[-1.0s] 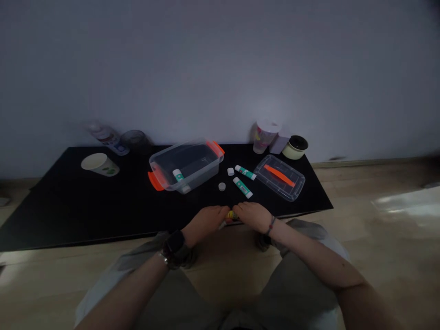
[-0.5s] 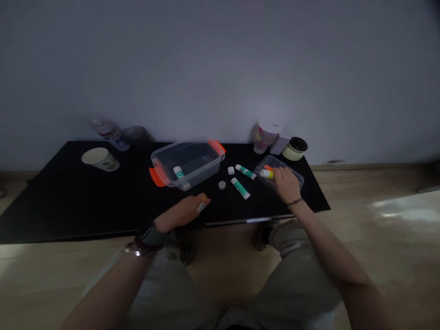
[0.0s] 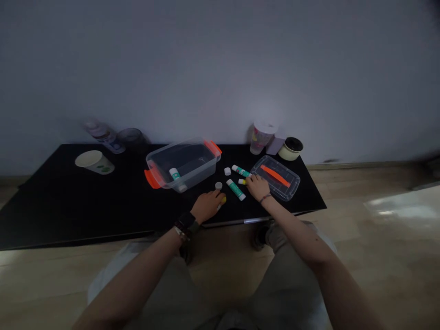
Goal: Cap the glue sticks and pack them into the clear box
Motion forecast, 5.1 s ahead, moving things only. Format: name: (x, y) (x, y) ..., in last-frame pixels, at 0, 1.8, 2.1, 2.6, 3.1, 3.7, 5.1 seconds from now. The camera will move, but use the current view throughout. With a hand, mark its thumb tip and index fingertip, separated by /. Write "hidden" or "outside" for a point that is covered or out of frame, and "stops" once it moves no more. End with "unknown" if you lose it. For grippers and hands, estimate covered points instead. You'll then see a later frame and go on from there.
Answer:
yellow cap: (223, 199) (249, 165) stops
green and white glue stick: (177, 181) (178, 160) (220, 177) (239, 208) (241, 213) (234, 223) hidden
white cap: (173, 171) (170, 145) (208, 174) (225, 208) (225, 215) (221, 224) hidden
left hand: (221, 201)/(224, 197) (204, 194)/(205, 182) (210, 190)/(206, 173) (228, 214)/(226, 211) unknown
right hand: (248, 186)/(247, 181) (180, 159)/(170, 153) (218, 180)/(212, 163) (236, 213)/(233, 207) (239, 216)/(235, 212) (235, 228)/(228, 218) unknown

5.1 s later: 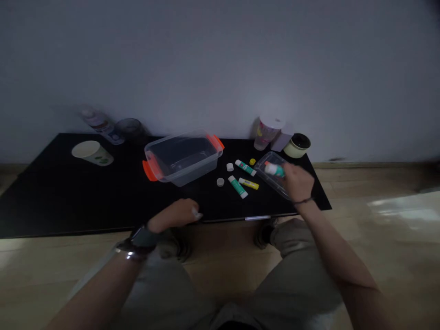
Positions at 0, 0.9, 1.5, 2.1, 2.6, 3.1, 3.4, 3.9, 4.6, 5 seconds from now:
green and white glue stick: (238, 187) (238, 187) (238, 187) (238, 187) (238, 187) (238, 187) (233, 186) (240, 185) (243, 190) (232, 195)
white cap: (220, 182) (220, 182) (220, 182) (220, 182) (220, 182) (220, 182) (220, 182) (225, 181) (226, 188) (221, 192)
left hand: (210, 216)/(204, 220) (214, 183)/(217, 169) (190, 196)/(188, 219) (199, 165)/(202, 187) (198, 163)/(202, 184) (217, 172)/(207, 183) (217, 187)/(217, 180) (227, 184)/(229, 178) (235, 195)/(231, 187) (225, 171)/(229, 174)

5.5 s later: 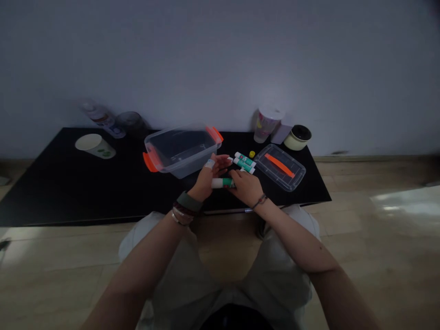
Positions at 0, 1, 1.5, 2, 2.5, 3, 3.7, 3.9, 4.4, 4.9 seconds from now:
green and white glue stick: (227, 183) (229, 179) (232, 173) (235, 179) (236, 184) (231, 176) (229, 174) (191, 145) (176, 162) (176, 167)
white cap: (217, 183) (220, 177) (224, 165) (231, 166) (230, 170) (226, 164) (221, 160) (174, 129) hidden hidden
left hand: (215, 152)/(227, 157) (220, 149)/(232, 154) (231, 165)/(232, 161) (232, 167)/(238, 161) (233, 171)/(239, 168) (232, 163)/(236, 163) (226, 162)/(227, 154) (187, 134)/(176, 124) (183, 151)/(178, 144) (178, 158)/(174, 155)
right hand: (227, 186)/(228, 178) (225, 181)/(230, 179) (223, 179)/(229, 183) (219, 184)/(231, 189) (222, 192)/(234, 194) (220, 181)/(229, 187) (218, 182)/(221, 178) (223, 178)/(225, 172) (224, 184)/(225, 180) (230, 186)/(230, 181)

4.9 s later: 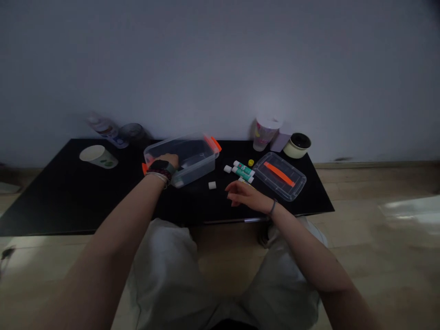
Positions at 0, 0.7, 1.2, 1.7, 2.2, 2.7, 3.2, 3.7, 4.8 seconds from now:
green and white glue stick: (243, 174) (243, 174) (239, 173) (242, 170) (242, 180) (236, 182) (225, 190) (223, 191) (230, 181)
white cap: (212, 185) (212, 185) (212, 185) (215, 183) (227, 176) (225, 174) (214, 190) (214, 191) (225, 172)
left hand: (177, 167)/(174, 164) (210, 160)/(212, 155) (215, 183)/(216, 177) (216, 186)/(216, 182) (231, 176)/(232, 174) (229, 171)/(232, 176) (218, 158)/(234, 171) (219, 160)/(234, 171) (234, 173)/(234, 167)
right hand: (226, 198)/(227, 192) (246, 174)/(246, 173) (240, 175)/(243, 172) (242, 170)/(246, 168) (244, 179)/(242, 178) (235, 188)/(235, 179) (228, 193)/(229, 186) (225, 193)/(227, 189) (227, 187)/(232, 190)

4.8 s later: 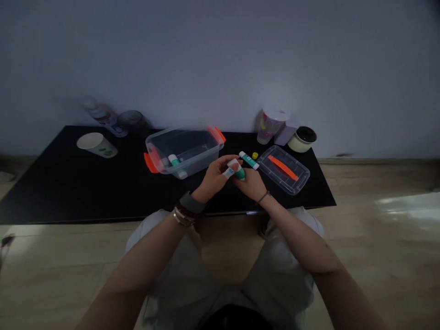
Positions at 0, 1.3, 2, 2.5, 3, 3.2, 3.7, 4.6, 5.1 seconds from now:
green and white glue stick: (240, 172) (246, 184) (248, 185) (232, 173) (187, 153) (188, 158) (187, 167) (184, 164) (184, 164)
white cap: (234, 164) (239, 168) (239, 171) (226, 157) (183, 139) (184, 145) (183, 155) stops
left hand: (242, 165)/(241, 160) (240, 169)/(246, 163) (242, 172)/(250, 173) (226, 159)/(230, 158) (186, 142)/(183, 132) (187, 151)/(187, 143) (187, 159)/(181, 156) (222, 171)/(225, 169) (231, 175)/(232, 172)
right hand: (232, 179)/(236, 182) (229, 189)/(238, 189) (231, 194)/(240, 190) (227, 180)/(229, 177) (232, 174)/(232, 179) (234, 173)/(233, 178) (237, 174)/(236, 179) (252, 162)/(254, 160) (250, 164)/(252, 161)

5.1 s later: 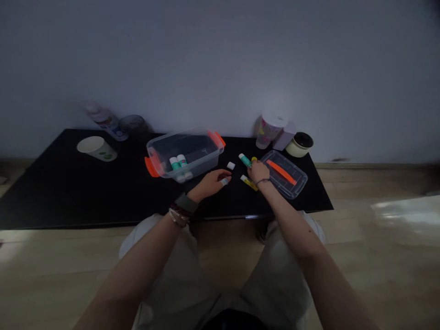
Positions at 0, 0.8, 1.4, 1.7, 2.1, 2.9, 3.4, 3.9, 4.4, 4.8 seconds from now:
green and white glue stick: (246, 161) (222, 168) (224, 172) (227, 173) (233, 180) (233, 189) (230, 185) stops
white cap: (231, 166) (231, 166) (235, 162) (244, 159) (249, 167) (245, 182) (239, 177) (243, 178) (241, 175) (240, 176)
left hand: (231, 179)/(232, 176) (229, 166)/(227, 164) (231, 172)/(229, 166) (235, 172)/(234, 167) (239, 177)/(240, 175) (240, 190)/(240, 190) (235, 186)/(235, 180) (240, 186)/(238, 185) (238, 180)/(235, 184) (236, 185)/(232, 178)
right hand: (250, 168)/(251, 165) (238, 166)/(236, 165) (231, 167)/(231, 160) (244, 157)/(248, 156) (248, 170)/(247, 164) (241, 172)/(248, 184) (237, 168)/(240, 182) (240, 167)/(244, 176) (239, 168)/(238, 173) (236, 167)/(242, 176)

